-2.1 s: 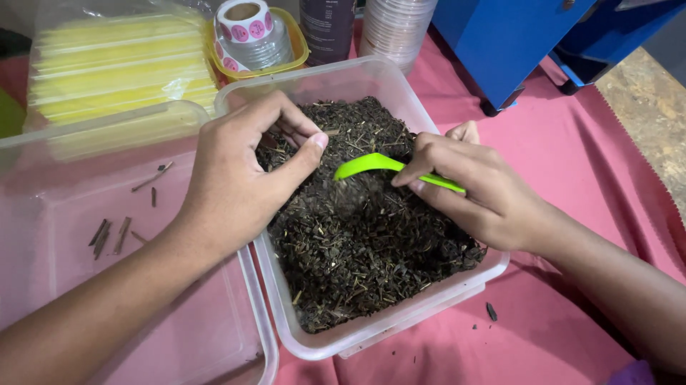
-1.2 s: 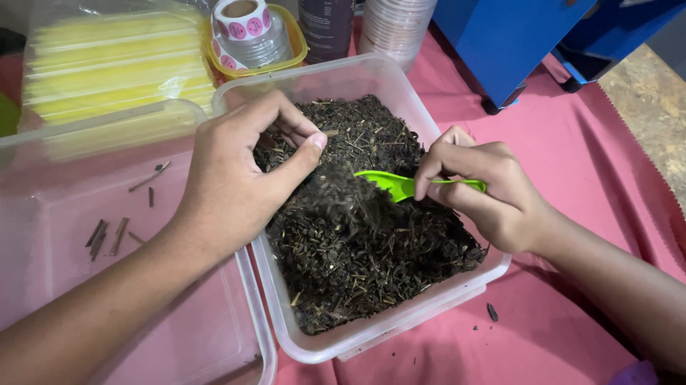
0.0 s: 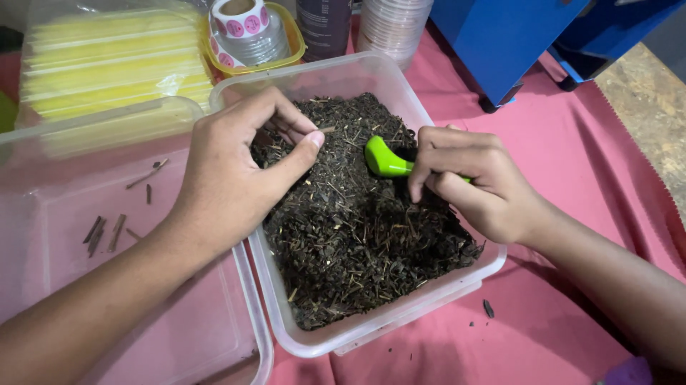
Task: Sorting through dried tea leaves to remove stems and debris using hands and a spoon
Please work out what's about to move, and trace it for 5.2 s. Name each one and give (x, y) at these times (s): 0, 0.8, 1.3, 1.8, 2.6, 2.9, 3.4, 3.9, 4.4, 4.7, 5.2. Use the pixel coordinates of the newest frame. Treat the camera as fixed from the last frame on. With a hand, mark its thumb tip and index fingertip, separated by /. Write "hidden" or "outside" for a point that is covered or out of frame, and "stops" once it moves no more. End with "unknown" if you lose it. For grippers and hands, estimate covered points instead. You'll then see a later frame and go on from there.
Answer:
short thick brown tea stem: (327, 130) (334, 143) (350, 163) (308, 161) hidden hidden (171, 214) stops
left hand: (318, 136)/(308, 140) (326, 154)/(321, 146) (347, 169)/(345, 157) (301, 174)/(295, 151) (141, 227)/(123, 222) (138, 231)/(135, 220) (362, 218)/(359, 219) (392, 188)/(384, 182) (367, 191)/(382, 185) (375, 191)/(380, 185) (373, 186)/(379, 184)
right hand: (432, 170)/(416, 200) (433, 176)/(421, 165) (363, 171)/(364, 149) (313, 169)/(322, 161) (163, 208)/(168, 194) (175, 200)/(205, 180) (385, 192)/(398, 183) (410, 195)/(397, 200) (393, 236)/(385, 213) (391, 244)/(373, 234) (399, 224)/(391, 216)

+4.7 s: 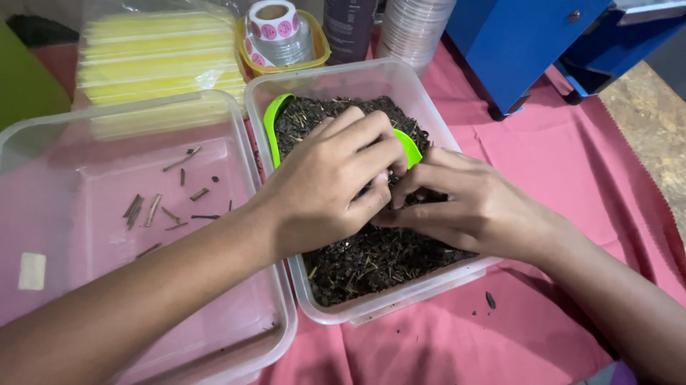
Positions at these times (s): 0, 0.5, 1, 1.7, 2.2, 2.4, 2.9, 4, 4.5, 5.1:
left hand: (388, 176)/(393, 171) (386, 170)/(392, 169) (408, 186)/(399, 170) (384, 155)/(377, 156) (375, 155)/(369, 153) (375, 160)/(367, 159) (372, 157)/(367, 154) (385, 171)/(377, 168) (387, 171)/(378, 168) (374, 154)/(369, 157)
right hand: (399, 226)/(383, 217) (408, 207)/(401, 201) (435, 171)/(434, 168) (429, 164)/(421, 150) (423, 176)/(405, 177) (409, 205)/(404, 192) (443, 222)/(424, 208) (411, 170)/(416, 153) (414, 172)/(416, 167) (424, 163)/(416, 164)

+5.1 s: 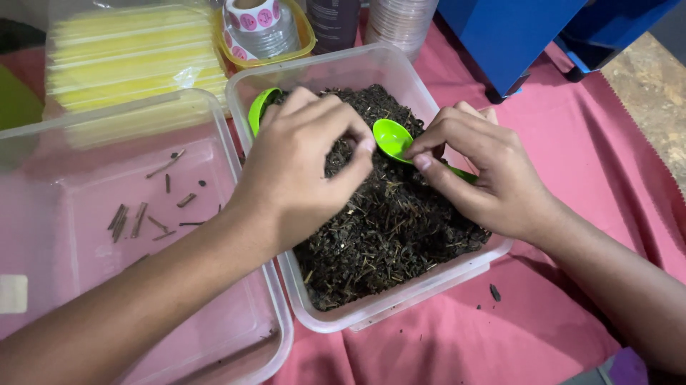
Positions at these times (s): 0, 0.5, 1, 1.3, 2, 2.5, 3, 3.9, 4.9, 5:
left hand: (364, 150)/(359, 153) (345, 125)/(343, 136) (364, 152)/(358, 149) (370, 160)/(361, 156) (364, 136)/(361, 135) (361, 130)/(356, 126) (360, 135)/(354, 128) (359, 131)/(357, 134) (362, 129)/(359, 142) (371, 138)/(361, 148)
right hand: (417, 157)/(410, 157) (416, 152)/(412, 154) (416, 154)/(405, 129) (410, 163)/(404, 136) (420, 156)/(408, 97) (416, 164)/(396, 105) (415, 167)/(400, 105) (415, 170)/(400, 111) (415, 169)/(400, 136) (410, 176)/(401, 149)

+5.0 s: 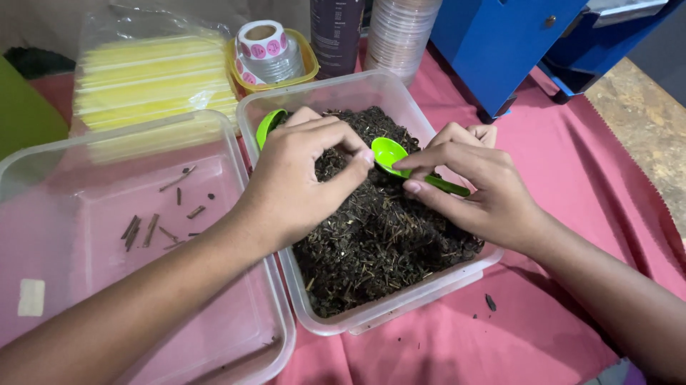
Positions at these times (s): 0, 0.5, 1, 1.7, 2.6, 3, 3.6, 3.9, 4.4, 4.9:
green plastic spoon: (407, 168) (407, 168) (405, 169) (399, 162) (394, 152) (394, 161) (401, 177) (407, 146) (413, 219) (402, 166)
long thin tea stem: (380, 156) (386, 163) (377, 147) hidden hidden (356, 127) stops
left hand: (369, 154)/(360, 163) (369, 162)/(365, 163) (356, 144)/(354, 149) (354, 138)/(346, 150) (354, 141)/(353, 147) (337, 119)/(337, 147) stops
right hand: (406, 189)/(396, 165) (427, 150)/(425, 161) (425, 187)/(443, 173) (424, 163)/(440, 156) (415, 170)/(405, 149) (416, 175)/(411, 160) (412, 184)/(412, 175) (429, 154)/(430, 149) (417, 213)/(412, 208) (416, 171)/(416, 165)

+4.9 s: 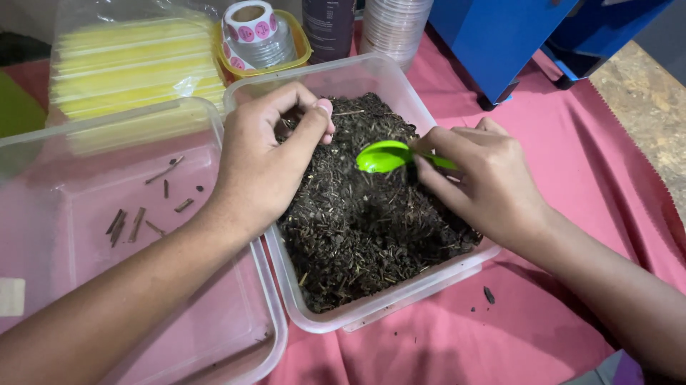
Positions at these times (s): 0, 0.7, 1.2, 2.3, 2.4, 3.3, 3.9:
green plastic spoon: (401, 155) (449, 199) (411, 148) (420, 119) (417, 121) (405, 153) (406, 147)
long thin tea stem: (348, 112) (350, 116) (353, 118) (354, 119) (355, 119) (357, 121) (377, 152)
left hand: (327, 104)/(327, 134) (330, 109)/(331, 135) (331, 111)/(332, 136) (333, 113)/(334, 138) (333, 112)/(332, 136) (338, 112)/(334, 141) (362, 153)/(355, 148)
right hand: (416, 160)/(416, 154) (457, 184)/(447, 195) (424, 150)/(421, 144) (445, 125)/(450, 127) (442, 134)/(444, 133) (437, 161)/(443, 169) (429, 153)/(434, 154)

